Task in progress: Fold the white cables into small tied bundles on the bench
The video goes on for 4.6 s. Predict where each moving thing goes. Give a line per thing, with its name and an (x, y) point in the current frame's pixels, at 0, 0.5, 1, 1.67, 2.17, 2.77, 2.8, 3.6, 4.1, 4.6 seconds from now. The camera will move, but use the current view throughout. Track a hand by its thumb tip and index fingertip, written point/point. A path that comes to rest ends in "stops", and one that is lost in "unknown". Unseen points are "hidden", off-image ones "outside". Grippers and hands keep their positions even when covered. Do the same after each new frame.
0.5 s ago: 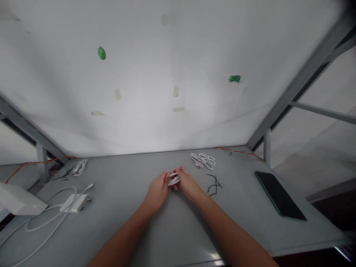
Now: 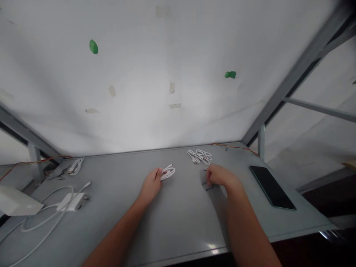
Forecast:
coiled white cable: (167, 173) (168, 171) (169, 172) (165, 172) (164, 171) (161, 173) (162, 173) (161, 175) (160, 175) (164, 176)
black twist tie: (206, 182) (190, 162) hidden hidden hidden hidden hidden (160, 174) (164, 175) (165, 174)
left hand: (161, 169)/(162, 179) (161, 166)/(167, 171) (165, 167)/(169, 172) (161, 170)/(163, 174) (161, 170)/(164, 169) (162, 172)/(165, 171) (162, 172)/(165, 171) (161, 171)/(161, 174) (166, 179)/(165, 175) (169, 173)/(169, 174)
right hand: (212, 185)/(210, 184) (190, 162)/(190, 162) (167, 174)/(165, 174) (167, 179)/(164, 182) (167, 173)/(165, 177) (169, 176)/(164, 176) (170, 176)/(164, 175) (165, 173)/(159, 175) (167, 178)/(166, 180) (168, 174)/(170, 176)

